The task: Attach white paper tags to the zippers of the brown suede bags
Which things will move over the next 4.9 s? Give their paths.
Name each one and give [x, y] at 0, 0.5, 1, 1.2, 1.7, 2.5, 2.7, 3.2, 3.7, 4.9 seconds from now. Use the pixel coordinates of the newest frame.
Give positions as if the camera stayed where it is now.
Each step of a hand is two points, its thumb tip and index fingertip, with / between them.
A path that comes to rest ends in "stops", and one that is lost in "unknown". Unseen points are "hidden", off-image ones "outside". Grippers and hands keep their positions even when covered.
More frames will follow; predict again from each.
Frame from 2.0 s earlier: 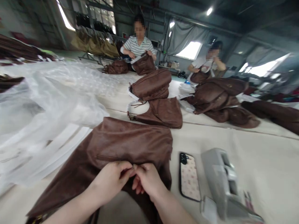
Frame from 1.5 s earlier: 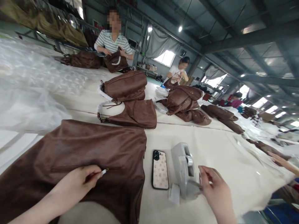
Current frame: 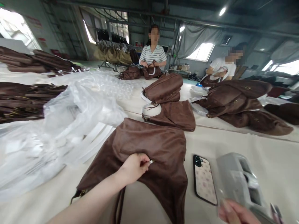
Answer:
small white paper tag: [150, 162] [149, 162] [150, 165] [151, 167] [154, 165] [154, 163] [154, 162] [153, 166] [152, 169] [165, 163]
left hand: [150, 163]/[150, 168] [144, 164]/[149, 162] [147, 165]/[150, 169] [149, 168]/[152, 170] [150, 169]/[155, 171] [149, 167]/[151, 172] [150, 167]/[156, 167] [151, 171]/[154, 176] [154, 160]/[154, 161] [163, 163]/[159, 158]

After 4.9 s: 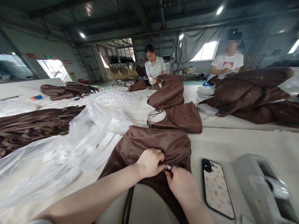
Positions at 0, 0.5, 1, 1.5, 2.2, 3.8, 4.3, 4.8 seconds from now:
brown suede bag: [152, 153] [150, 152] [151, 152] [152, 153] [150, 153] [151, 145] [156, 141] hidden
long white paper strip: hidden hidden hidden hidden hidden hidden [100, 143] [95, 157]
left hand: [166, 167]/[161, 163] [161, 159]/[164, 152] [146, 176]/[149, 141] [146, 173]/[149, 142] [146, 172]/[148, 141] [125, 153]/[126, 148] [98, 151]/[99, 149] [97, 154]/[97, 160]
right hand: [169, 171]/[172, 175] [168, 170]/[169, 176] [160, 168]/[157, 168] [158, 167]/[159, 169] [160, 167]/[158, 167] unknown

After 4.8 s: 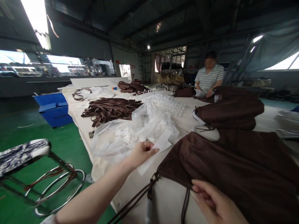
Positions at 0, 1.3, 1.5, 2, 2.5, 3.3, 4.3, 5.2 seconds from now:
brown suede bag: hidden [225, 182] [222, 182] [231, 172] [218, 177] [225, 189] [221, 183] [227, 189]
long white paper strip: [154, 152] outside outside outside outside outside [138, 211] outside
left hand: [157, 150]/[154, 155] [148, 220]/[141, 223] [145, 221]/[140, 223] [134, 203]/[131, 208] [134, 205]/[132, 208] [136, 209]/[129, 222] [141, 204]/[139, 213] outside

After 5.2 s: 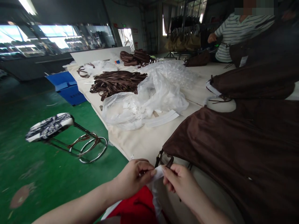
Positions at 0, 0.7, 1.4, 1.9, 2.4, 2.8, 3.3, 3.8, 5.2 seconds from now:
long white paper strip: [156, 174] [122, 197] [126, 184] [134, 186] [139, 183] [137, 180] [137, 182] [139, 183] [161, 153]
left hand: [157, 174]/[155, 181] [150, 174]/[134, 180] [155, 158]/[143, 165] [154, 166]/[147, 173] [158, 164]/[157, 169] [159, 160]/[157, 165] [164, 156]/[162, 159] [167, 155]/[161, 160] [156, 158]/[163, 153]
right hand: [161, 165]/[165, 182] [163, 172]/[154, 166] [165, 157]/[160, 155] [166, 161]/[161, 158] [171, 157]/[167, 159] [170, 157]/[168, 160] [178, 155]/[172, 152] [176, 153]/[175, 152] [166, 149]/[165, 157]

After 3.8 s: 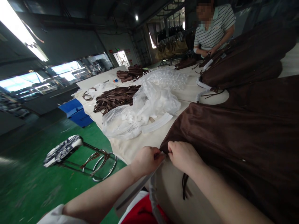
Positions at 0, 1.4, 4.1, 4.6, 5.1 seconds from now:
brown suede bag: [229, 138] [225, 140] [219, 132] [211, 132] [216, 133]
long white paper strip: [138, 187] [156, 155] [158, 142] [154, 143] [157, 144]
left hand: [163, 156]/[159, 162] [153, 161]/[159, 155] [156, 145]/[157, 147] [155, 146]/[157, 151] [154, 148]/[156, 152]
right hand: [171, 152]/[171, 152] [159, 150]/[161, 158] [259, 188]/[259, 184] [154, 139]/[154, 143] [156, 143]/[158, 149]

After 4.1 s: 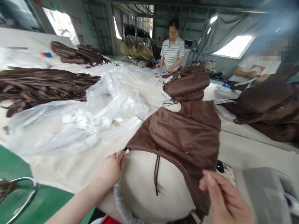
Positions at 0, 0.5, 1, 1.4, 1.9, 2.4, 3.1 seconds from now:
long white paper strip: [127, 151] [124, 154] [126, 154] [123, 156] [95, 195] [80, 185] [77, 195]
left hand: [124, 156]/[125, 158] [123, 158]/[126, 163] [123, 160]/[124, 164] [128, 148]/[122, 160] [130, 158]/[126, 166] [122, 163]/[122, 163] [121, 174]/[125, 169]
right hand: [208, 177]/[205, 173] [126, 150]/[125, 155] [125, 153]/[128, 159] [124, 159]/[126, 162] [124, 157]/[124, 164] [133, 159]/[130, 169] [126, 159]/[129, 166]

